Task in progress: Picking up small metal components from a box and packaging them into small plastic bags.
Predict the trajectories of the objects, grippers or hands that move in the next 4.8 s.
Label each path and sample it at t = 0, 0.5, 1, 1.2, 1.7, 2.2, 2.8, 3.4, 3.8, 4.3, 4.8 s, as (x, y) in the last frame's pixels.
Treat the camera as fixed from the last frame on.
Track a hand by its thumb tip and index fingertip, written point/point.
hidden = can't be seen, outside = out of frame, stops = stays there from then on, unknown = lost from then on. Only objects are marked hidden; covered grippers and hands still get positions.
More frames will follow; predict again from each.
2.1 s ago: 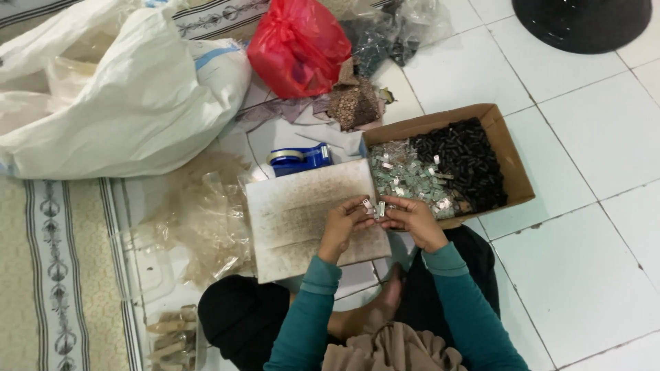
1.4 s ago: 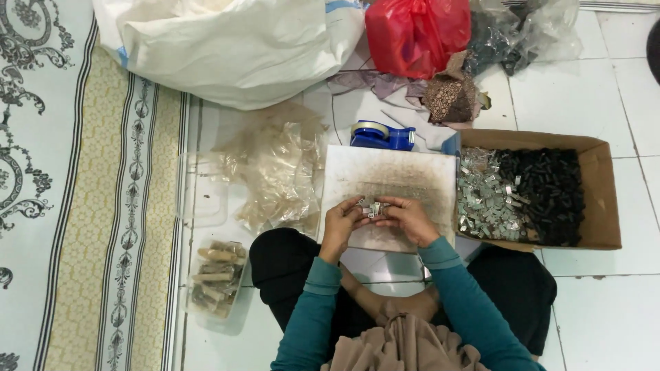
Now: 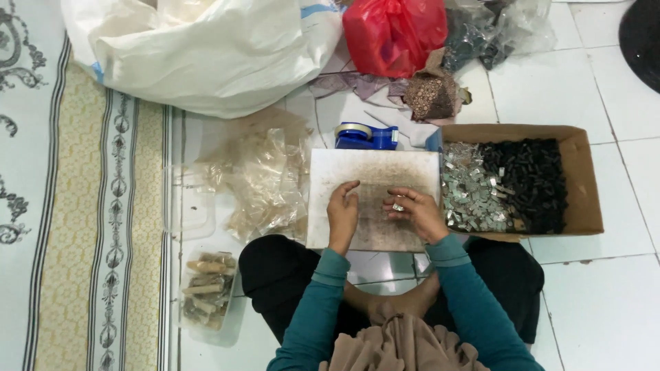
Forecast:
left hand: (355, 195)/(358, 182) (448, 193)/(461, 187) (436, 210)/(444, 195) (437, 208)/(440, 202) (443, 193)/(445, 193) (433, 207)/(434, 204) (454, 192)/(453, 194) (335, 206)/(336, 202) (334, 204)/(338, 196) (435, 198)/(443, 193) (436, 216)/(434, 209)
right hand: (397, 198)/(392, 189) (479, 194)/(467, 189) (454, 204)/(456, 197) (454, 211)/(449, 202) (454, 200)/(455, 197) (452, 208)/(448, 205) (476, 201)/(473, 192) (354, 205)/(345, 197) (365, 193)/(350, 183) (454, 201)/(451, 188) (454, 220)/(450, 206)

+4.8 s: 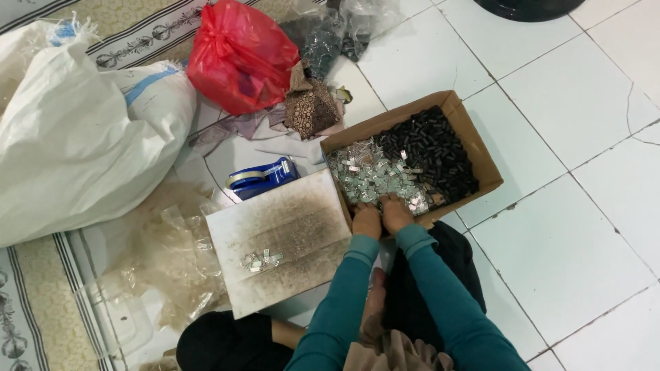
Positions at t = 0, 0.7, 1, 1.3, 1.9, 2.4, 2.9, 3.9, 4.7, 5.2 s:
small silver metal clips: hidden (380, 205) (379, 206) (381, 203) (377, 204) (378, 205) (378, 207) (382, 202) (256, 257) hidden
left hand: (369, 217)/(367, 210) (372, 206)/(377, 197) (372, 203)/(371, 195) (379, 201)/(376, 199) (370, 200)/(370, 200) (372, 200)/(369, 202) (377, 201)/(373, 205) (376, 204)/(371, 204) (250, 266)/(250, 254) (330, 228)/(336, 216)
right hand: (388, 213)/(380, 200) (386, 204)/(382, 192) (387, 203)/(387, 192) (386, 200)/(384, 191) (387, 201)/(385, 188) (388, 200)/(385, 189) (384, 204)/(383, 191) (385, 204)/(386, 187) (268, 256)/(255, 245) (380, 200)/(375, 191)

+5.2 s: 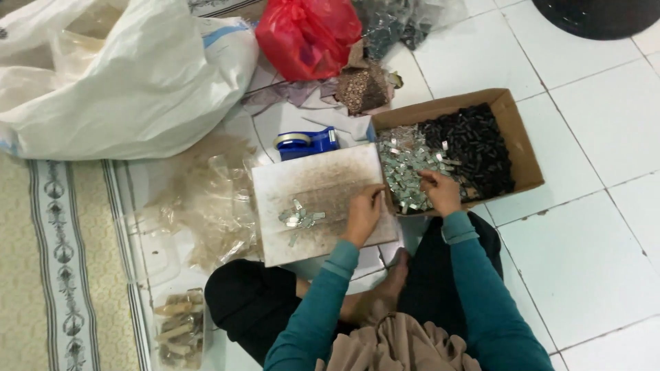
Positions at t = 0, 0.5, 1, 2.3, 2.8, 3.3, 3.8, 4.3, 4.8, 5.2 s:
small silver metal clips: (300, 216) (300, 216) (300, 216) (300, 216) (300, 216) (300, 216) (295, 217) (301, 217) (316, 215) (316, 215)
small silver metal clips: hidden hidden (419, 190) (420, 187) (418, 187) (336, 208) hidden hidden hidden hidden
left hand: (377, 196)/(385, 186) (405, 203)/(402, 194) (415, 190)/(414, 185) (418, 186)/(414, 183) (415, 184)/(412, 183) (329, 212)/(328, 206) (295, 232)/(282, 213) (291, 222)/(290, 206) (242, 239)/(226, 226) (217, 237)/(220, 234)
right hand: (424, 182)/(420, 173) (423, 203)/(417, 191) (420, 190)/(421, 187) (426, 187)/(426, 179) (424, 186)/(424, 178) (341, 206)/(339, 200) (308, 210)/(287, 201) (312, 202)/(296, 197) (252, 230)/(247, 233) (257, 214)/(236, 196)

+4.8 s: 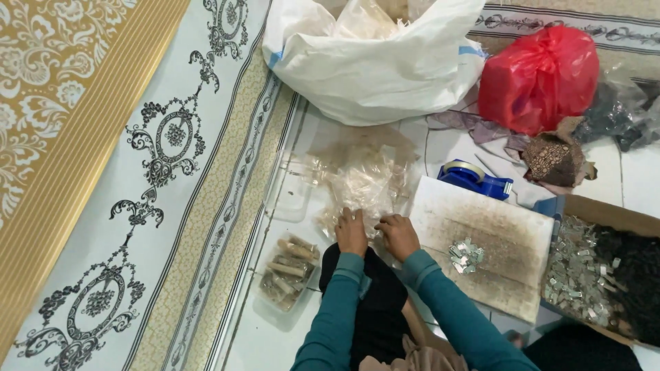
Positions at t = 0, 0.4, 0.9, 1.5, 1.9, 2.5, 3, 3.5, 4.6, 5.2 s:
small silver metal clips: (465, 255) (465, 255) (465, 255) (465, 255) (465, 255) (464, 254) (496, 264) stops
small clear plastic bag: (371, 211) (379, 211) (400, 242) (433, 259) (435, 253) (451, 248) (468, 245) (479, 231) (479, 247) (482, 235)
left hand: (364, 231)/(357, 213) (372, 221)/(371, 220) (379, 211)/(387, 210) (445, 276)/(436, 243) (433, 274)/(437, 263) (438, 248)/(444, 237) (456, 241)/(459, 234) (463, 225)/(470, 217) (475, 240)/(480, 235) (459, 224)/(465, 217)
right hand: (384, 230)/(377, 229) (409, 220)/(400, 195) (419, 272)/(413, 265) (441, 263)/(443, 270) (444, 273)/(446, 279) (458, 247)/(462, 241) (493, 244)/(493, 240) (492, 237)/(494, 229) (505, 250)/(509, 241) (508, 229)/(507, 220)

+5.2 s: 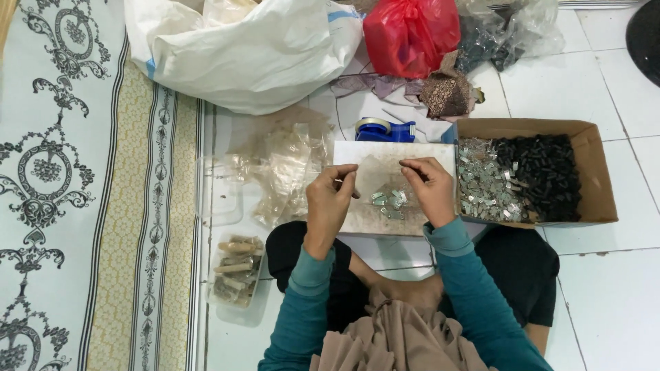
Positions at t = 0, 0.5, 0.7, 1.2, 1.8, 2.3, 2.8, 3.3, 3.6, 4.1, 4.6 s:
small silver metal clips: (390, 203) (385, 210) (388, 210) (399, 208) (397, 210) (401, 208) (401, 208) (401, 208) (409, 207) (393, 205) (398, 205)
small clear plastic bag: (373, 180) (378, 187) (383, 183) (388, 192) (386, 190) (395, 191) (386, 185) (393, 189) (395, 192) (379, 182) (396, 191)
left hand: (351, 177)/(356, 169) (361, 183)/(367, 177) (368, 183)/(373, 178) (378, 185)/(383, 181) (369, 188)/(371, 179) (381, 191)/(386, 177) (368, 178)/(373, 163) (375, 184)/(380, 171) (379, 190)/(385, 177) (361, 177)/(366, 161) (379, 186)/(385, 172)
right hand: (404, 169)/(402, 161) (382, 205)/(384, 200) (393, 200)/(394, 199) (398, 180)/(400, 175) (402, 202)/(405, 196) (423, 184)/(426, 178) (397, 206)/(401, 190) (396, 214)/(401, 211) (416, 185)/(419, 183) (387, 199)/(395, 185) (399, 204)/(401, 202)

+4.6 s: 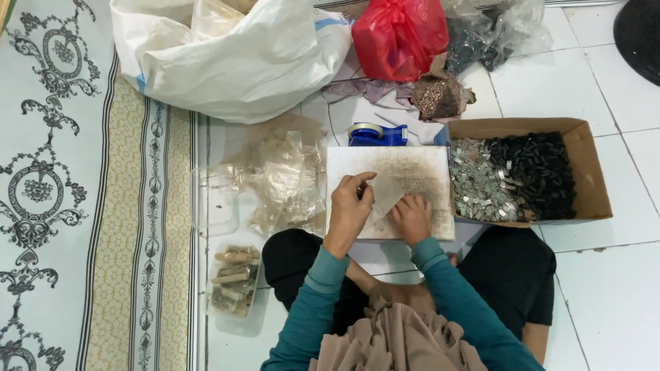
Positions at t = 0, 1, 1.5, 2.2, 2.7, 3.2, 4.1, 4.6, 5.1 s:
small silver metal clips: (390, 207) (400, 207) (406, 207) (414, 195) (418, 188) (400, 191) (359, 199) (363, 213) (368, 217)
small clear plastic bag: (385, 194) (375, 188) (392, 194) (380, 189) (391, 191) (381, 182) (399, 153) (404, 169) (400, 172)
left hand: (367, 189)/(373, 175) (355, 180)/(360, 163) (378, 187)/(384, 174) (361, 183)/(366, 168) (372, 185)/(378, 170) (360, 174)/(365, 156) (366, 204)/(364, 195) (363, 213)/(361, 210) (378, 235)/(374, 207)
right hand: (391, 205)/(393, 203) (400, 206)/(399, 200) (414, 182)/(413, 173) (396, 209)/(403, 204) (424, 190)/(426, 187) (379, 185)/(386, 159) (428, 138)/(435, 113) (435, 142)/(440, 137) (417, 134)/(424, 129)

